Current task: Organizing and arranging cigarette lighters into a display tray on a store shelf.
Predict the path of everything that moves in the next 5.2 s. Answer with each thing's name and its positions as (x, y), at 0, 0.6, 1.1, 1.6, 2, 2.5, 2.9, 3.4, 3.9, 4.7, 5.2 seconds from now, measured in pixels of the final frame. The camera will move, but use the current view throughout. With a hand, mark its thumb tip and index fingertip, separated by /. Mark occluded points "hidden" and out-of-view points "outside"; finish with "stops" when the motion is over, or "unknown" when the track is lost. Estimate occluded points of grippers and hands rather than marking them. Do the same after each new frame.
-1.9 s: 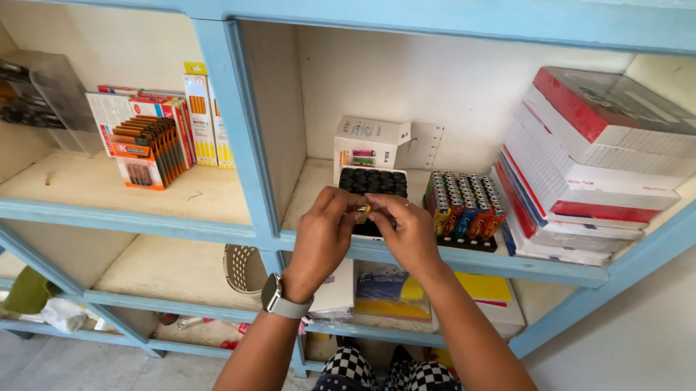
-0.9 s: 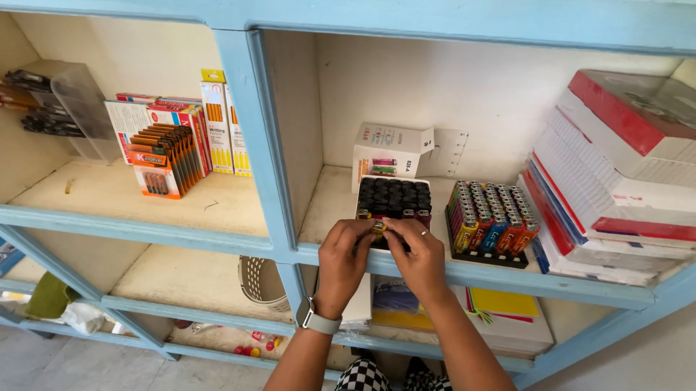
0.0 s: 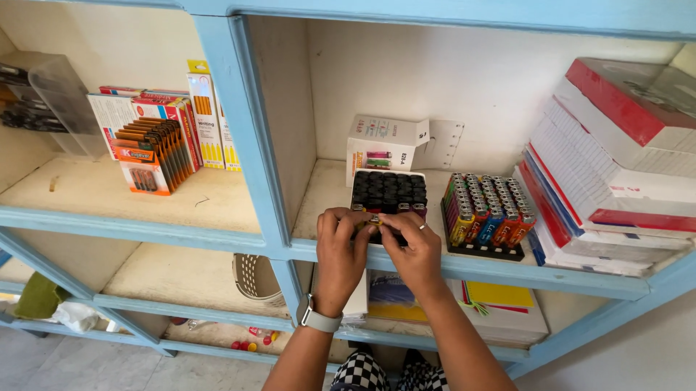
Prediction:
yellow lighter: (461, 227) (461, 227) (461, 227) (461, 227) (461, 227) (473, 223) (477, 221) (427, 222) (400, 221) stops
left hand: (371, 226)/(367, 215) (370, 221)/(366, 207) (370, 225)/(360, 199) (368, 226)/(356, 200) (439, 243)/(442, 228) (468, 235)/(477, 213) (479, 223)/(487, 211) (426, 215)/(435, 203) (392, 219)/(400, 208) stops
right hand: (382, 229)/(382, 214) (383, 225)/(379, 208) (386, 225)/(382, 208) (398, 237)/(398, 230) (490, 229)/(496, 216) (476, 233)/(482, 215) (482, 224)/(487, 208) (436, 217)/(437, 202) (407, 220)/(406, 206) (400, 221)/(399, 209) (400, 219)/(401, 204)

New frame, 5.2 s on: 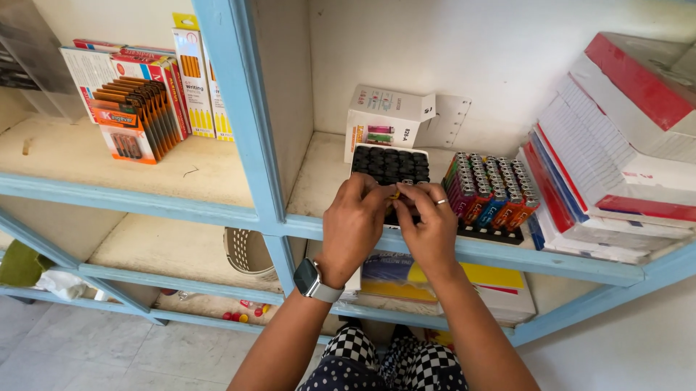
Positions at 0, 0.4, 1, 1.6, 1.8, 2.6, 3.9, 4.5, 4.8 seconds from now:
purple lighter: (462, 201) (462, 201) (462, 201) (462, 201) (462, 201) (462, 201) hidden (483, 199) (487, 211)
left hand: (385, 202)/(394, 188) (375, 194)/(375, 169) (375, 200)/(377, 180) (355, 198)/(339, 168) (357, 207)/(346, 193) (361, 219)/(353, 211) (476, 209)/(479, 194) (488, 193)/(491, 183) (492, 214)/(497, 201)
right hand: (396, 200)/(398, 184) (399, 202)/(399, 188) (391, 206)/(389, 187) (417, 210)/(436, 192) (417, 225)/(427, 213) (415, 231)/(427, 220) (479, 214)/(484, 191) (480, 212)/(490, 186) (486, 217)/(496, 196)

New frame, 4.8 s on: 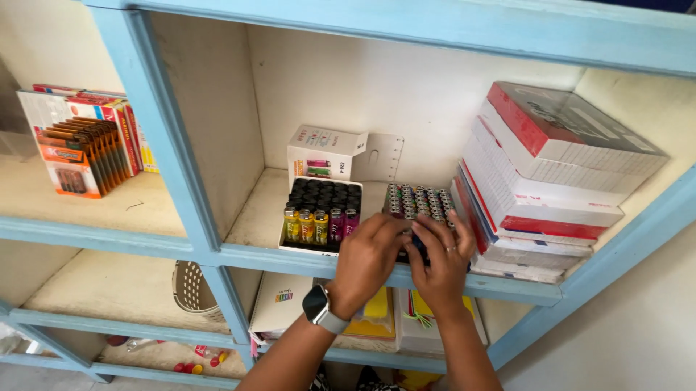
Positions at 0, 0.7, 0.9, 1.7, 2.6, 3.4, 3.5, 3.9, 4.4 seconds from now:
purple lighter: (405, 236) (338, 228) (332, 228) stops
left hand: (404, 238)/(406, 226) (320, 239)/(321, 229) (319, 233)/(323, 218) (319, 235)/(325, 219) (318, 237)/(326, 216) (320, 237)/(325, 216) (320, 237)/(325, 216) (322, 236)/(328, 220) (403, 232)/(413, 212)
right hand: (408, 243)/(413, 223) (345, 236)/(353, 219) (341, 239)/(346, 222) (338, 237)/(336, 218) (339, 234)/(335, 214) (340, 235)/(340, 207) (342, 234)/(343, 207) (349, 232)/(351, 210) (413, 234)/(423, 213)

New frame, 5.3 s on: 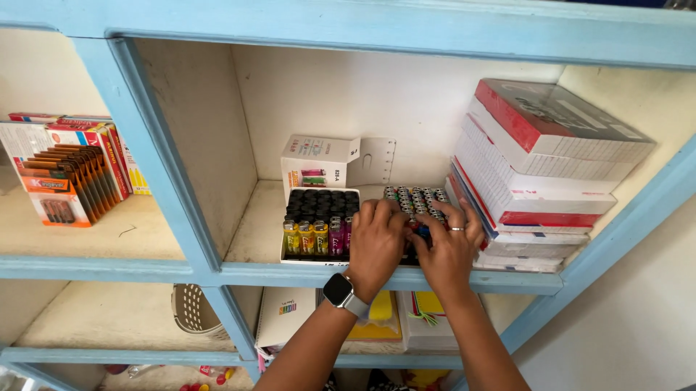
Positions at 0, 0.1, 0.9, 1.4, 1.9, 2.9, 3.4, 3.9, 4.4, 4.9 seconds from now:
red lighter: (411, 226) (412, 227) (366, 234) (349, 247) (350, 247) (348, 243) stops
left hand: (405, 233)/(405, 215) (407, 229)/(405, 216) (359, 230)/(359, 217) (336, 251)/(334, 240) (337, 253)/(338, 240) (337, 250)/(339, 228) (338, 251)/(339, 228) (335, 254)/(342, 236) (374, 270)/(384, 254) (416, 247)/(422, 227)
right hand: (415, 236)/(420, 218) (414, 234)/(421, 218) (374, 231)/(377, 213) (351, 253)/(355, 238) (353, 251)/(355, 237) (351, 242)/(350, 225) (353, 243)/(351, 224) (357, 245)/(357, 226) (440, 249)/(444, 236) (427, 251)/(434, 224)

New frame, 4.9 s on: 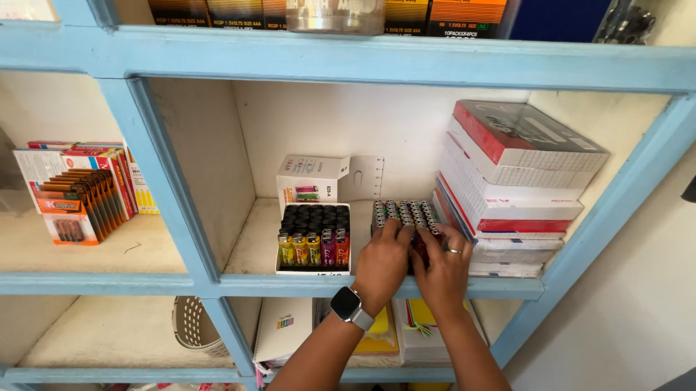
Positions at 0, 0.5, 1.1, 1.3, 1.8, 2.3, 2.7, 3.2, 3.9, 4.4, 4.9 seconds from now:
blue lighter: (411, 237) (414, 231) (334, 242) (307, 248) (285, 256) (281, 250) (280, 241) (280, 240) (279, 241) (277, 252) (277, 252)
left hand: (405, 249)/(410, 229) (407, 231)/(411, 222) (330, 235)/(332, 219) (301, 244)/(298, 228) (279, 254)/(275, 241) (276, 250)/(276, 234) (277, 249)/(275, 226) (277, 250)/(275, 229) (277, 252)/(275, 232) (273, 256)/(266, 237) (405, 247)/(414, 233)
right hand: (417, 252)/(421, 227) (417, 240)/(420, 221) (344, 238)/(342, 217) (314, 245)/(311, 225) (291, 255)/(290, 239) (288, 255)/(289, 241) (290, 260)/(290, 234) (289, 261)/(289, 235) (288, 255)/(288, 240) (327, 289)/(325, 277) (427, 250)/(430, 230)

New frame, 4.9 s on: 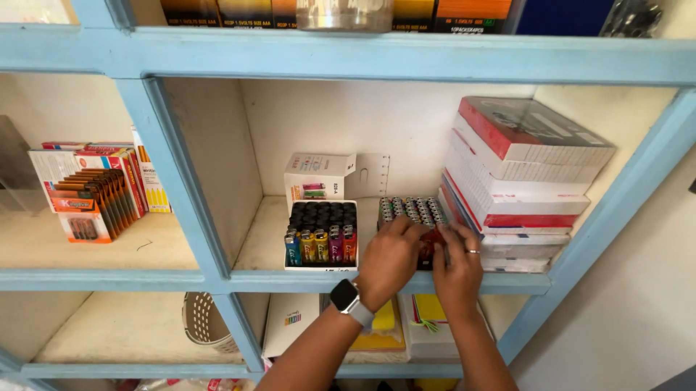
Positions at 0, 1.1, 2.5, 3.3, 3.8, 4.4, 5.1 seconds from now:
orange lighter: (434, 237) (433, 220) (312, 253) (314, 250) (310, 249) stops
left hand: (418, 242)/(426, 228) (425, 213)/(428, 204) (300, 257)/(296, 237) (303, 256)/(300, 235) (302, 256)/(301, 235) (303, 258)/(300, 236) (301, 262)/(299, 250)
right hand: (439, 245)/(442, 226) (438, 218)/(440, 202) (319, 250)/(318, 237) (319, 252)/(319, 235) (313, 252)/(311, 234) (314, 253)/(313, 232) (425, 265)/(435, 253)

